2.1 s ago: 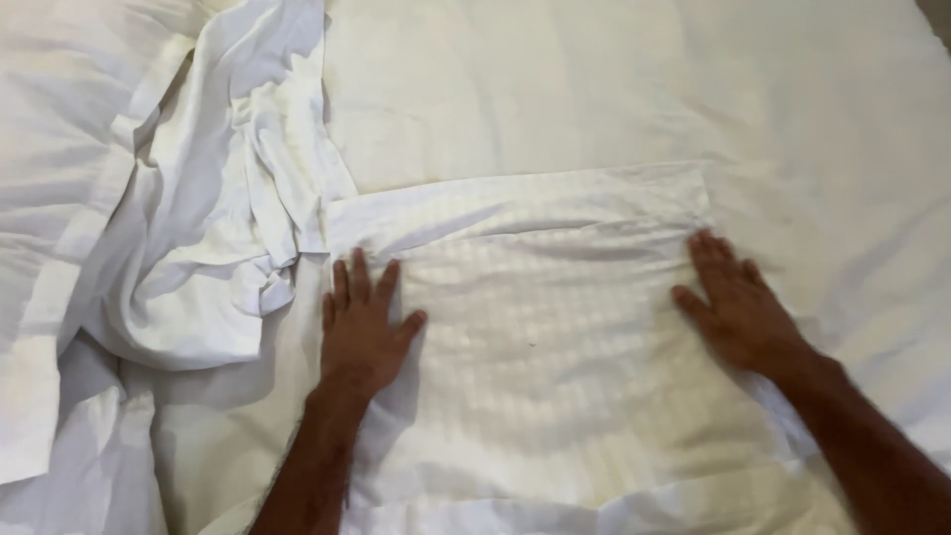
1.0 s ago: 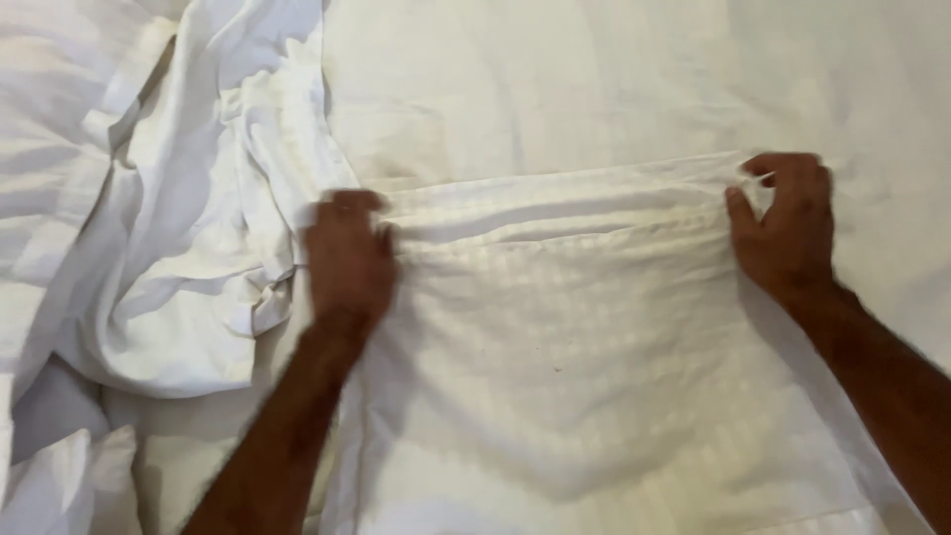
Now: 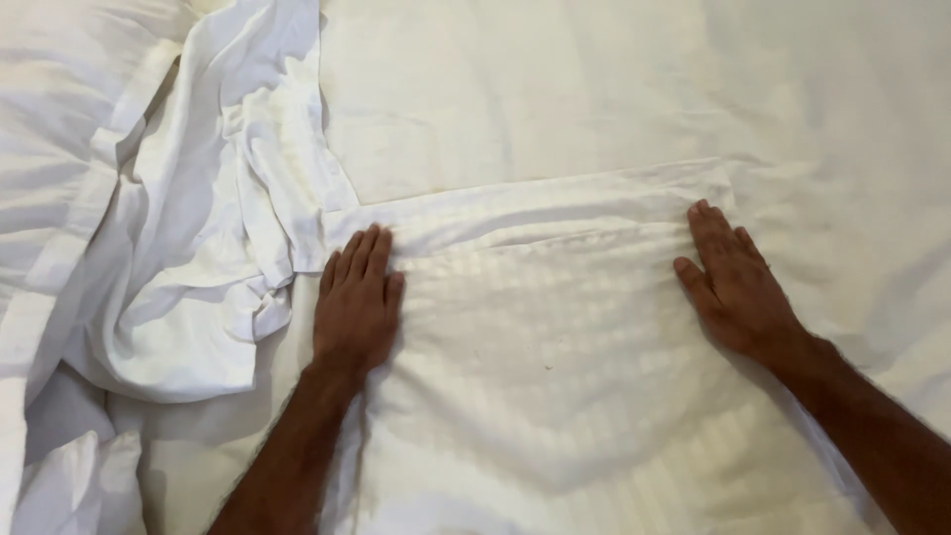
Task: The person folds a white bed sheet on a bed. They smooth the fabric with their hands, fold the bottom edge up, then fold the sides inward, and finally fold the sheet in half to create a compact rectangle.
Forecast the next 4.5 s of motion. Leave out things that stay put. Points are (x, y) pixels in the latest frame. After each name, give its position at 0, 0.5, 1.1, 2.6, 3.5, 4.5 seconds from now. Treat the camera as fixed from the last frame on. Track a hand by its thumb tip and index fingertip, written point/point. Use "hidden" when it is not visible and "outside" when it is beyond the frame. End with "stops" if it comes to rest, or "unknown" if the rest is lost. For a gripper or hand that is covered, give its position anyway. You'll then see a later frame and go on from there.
left hand: (395, 273)/(380, 230) (350, 226)/(321, 210) (441, 252)/(433, 217) (454, 292)/(427, 238) (458, 438)/(414, 375) (468, 443)/(415, 373)
right hand: (683, 264)/(695, 211) (721, 187)/(726, 193) (679, 216)/(687, 163) (641, 280)/(668, 212) (695, 433)/(717, 354) (713, 445)/(733, 356)

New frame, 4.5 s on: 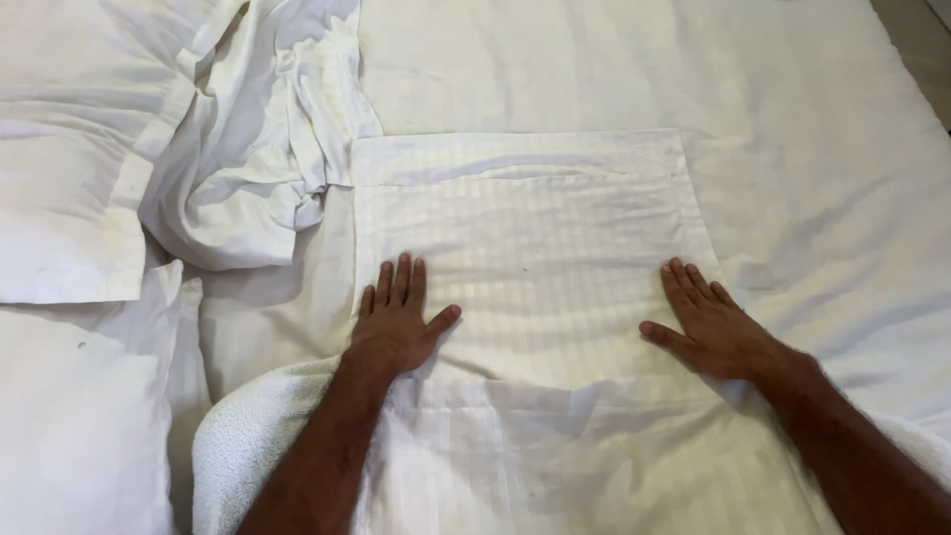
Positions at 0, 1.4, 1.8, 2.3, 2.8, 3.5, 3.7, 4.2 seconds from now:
left hand: (458, 309)/(419, 261) (450, 286)/(428, 234) (456, 291)/(429, 235) (445, 266)/(427, 208) (468, 196)/(472, 164) (461, 192)/(460, 194) (460, 202)/(460, 199) (468, 210)/(462, 207)
right hand: (647, 329)/(671, 270) (632, 298)/(653, 238) (644, 285)/(675, 236) (654, 283)/(666, 243) (598, 195)/(596, 178) (587, 187)/(594, 186) (578, 201)/(589, 189) (590, 204)/(595, 202)

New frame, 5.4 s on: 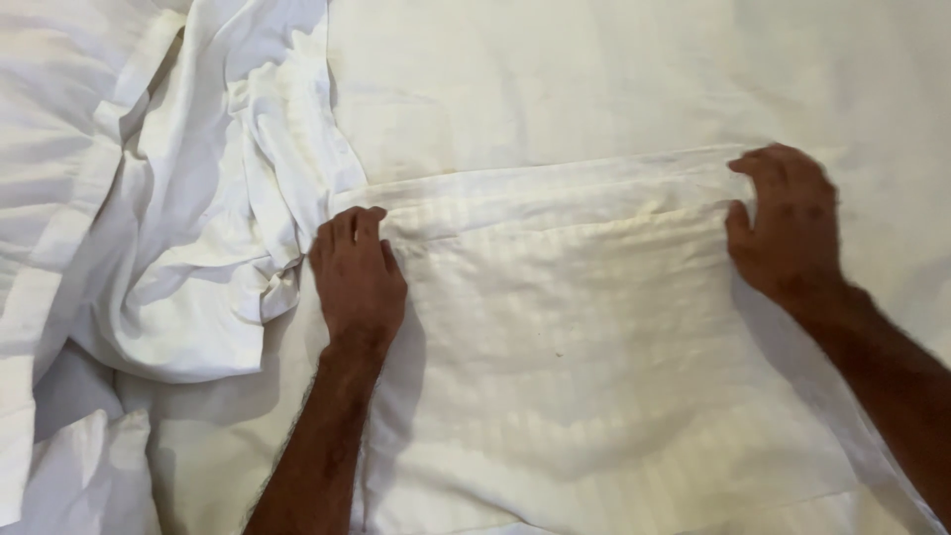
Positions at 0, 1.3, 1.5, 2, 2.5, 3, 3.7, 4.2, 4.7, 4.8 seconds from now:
left hand: (387, 250)/(384, 218) (453, 220)/(428, 173) (471, 239)/(449, 185) (499, 292)/(475, 236) (490, 330)/(457, 267) (500, 402)/(471, 329) (514, 440)/(493, 366) (469, 438)/(433, 368) (431, 439)/(390, 379) (424, 418)/(360, 369)
right hand: (738, 207)/(738, 165) (637, 200)/(650, 149) (646, 202)/(664, 149) (647, 274)/(670, 212) (642, 316)/(661, 251) (642, 356)/(662, 286) (690, 417)/(695, 340) (722, 413)/(746, 339) (766, 429)/(786, 354) (769, 402)/(803, 337)

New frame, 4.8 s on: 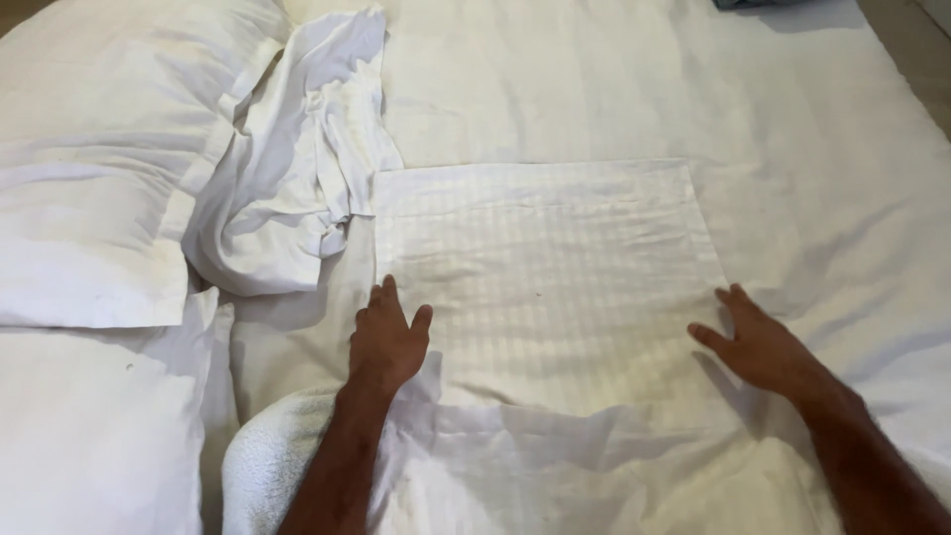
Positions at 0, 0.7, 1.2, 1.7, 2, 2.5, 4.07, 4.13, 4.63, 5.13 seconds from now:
white striped sheet (pillowcase): (562, 377) (568, 374) (567, 377) (565, 372) (565, 372) (551, 263) (661, 92) (645, 89) (620, 114) (596, 139)
left hand: (427, 312)/(384, 279) (388, 301)/(339, 256) (390, 351)/(352, 294) (399, 533)/(397, 503) (324, 504)/(322, 498) (644, 328)/(577, 288) outside outside unknown
right hand: (690, 334)/(722, 293) (754, 314)/(776, 291) (767, 385)/(789, 360) (801, 534)/(795, 474) (734, 518)/(725, 432) (601, 187)/(589, 185) unknown

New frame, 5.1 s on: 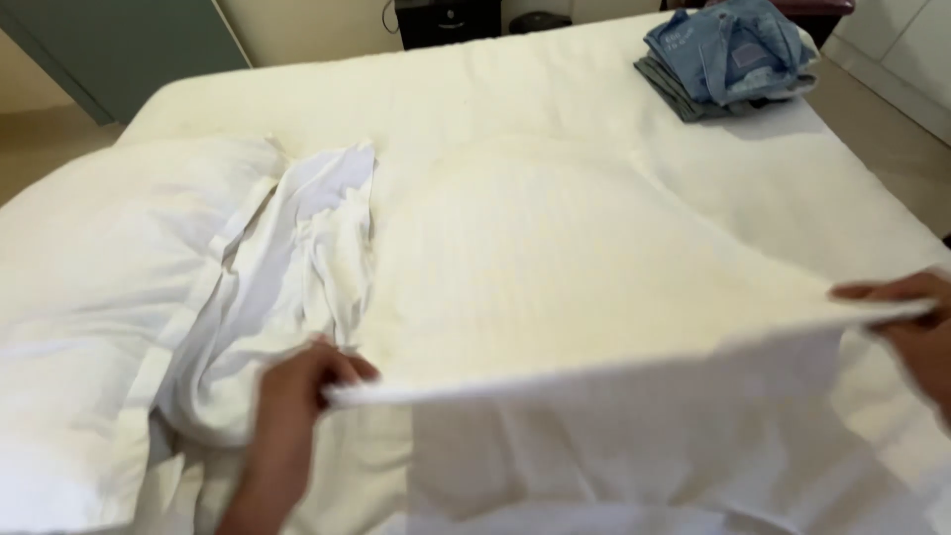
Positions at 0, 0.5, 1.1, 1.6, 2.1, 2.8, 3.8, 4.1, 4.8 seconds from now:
white striped sheet (pillowcase): (580, 290) (560, 360) (583, 354) (575, 365) (568, 362) (572, 342) (562, 330) stops
left hand: (331, 351)/(352, 369) (401, 463)/(380, 485) (351, 412)/(346, 392) (437, 460)/(413, 443) (388, 478)/(357, 436) (396, 353)/(390, 364) (406, 504)/(380, 501) (468, 463)/(435, 418) (519, 445)/(495, 388)

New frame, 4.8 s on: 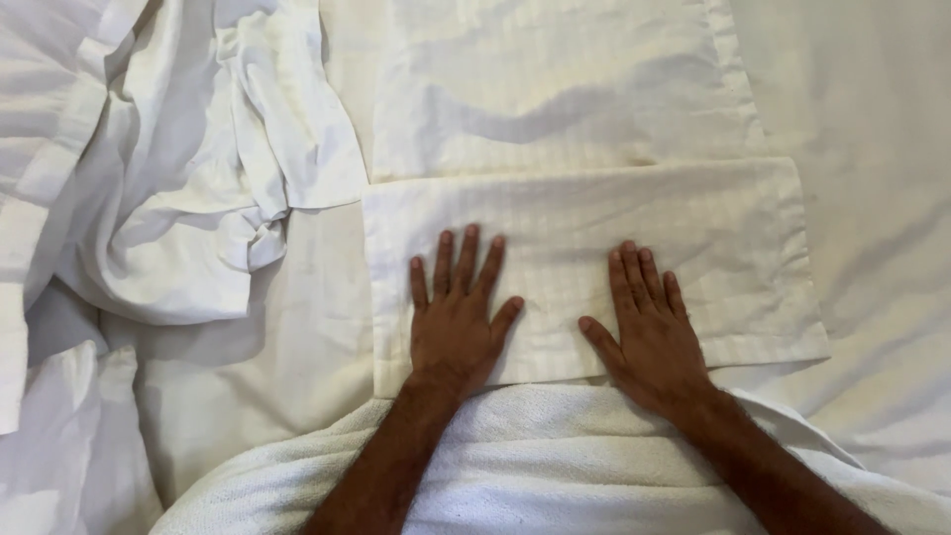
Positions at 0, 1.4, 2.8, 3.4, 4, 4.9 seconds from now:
left hand: (521, 300)/(498, 236) (443, 222)/(403, 174) (470, 228)/(443, 176) (472, 234)/(426, 184) (469, 274)/(428, 219) (473, 312)/(428, 259)
right hand: (583, 319)/(618, 251) (569, 243)/(602, 187) (628, 216)/(657, 162) (660, 223)/(705, 163) (695, 263)/(742, 209) (684, 318)/(731, 260)

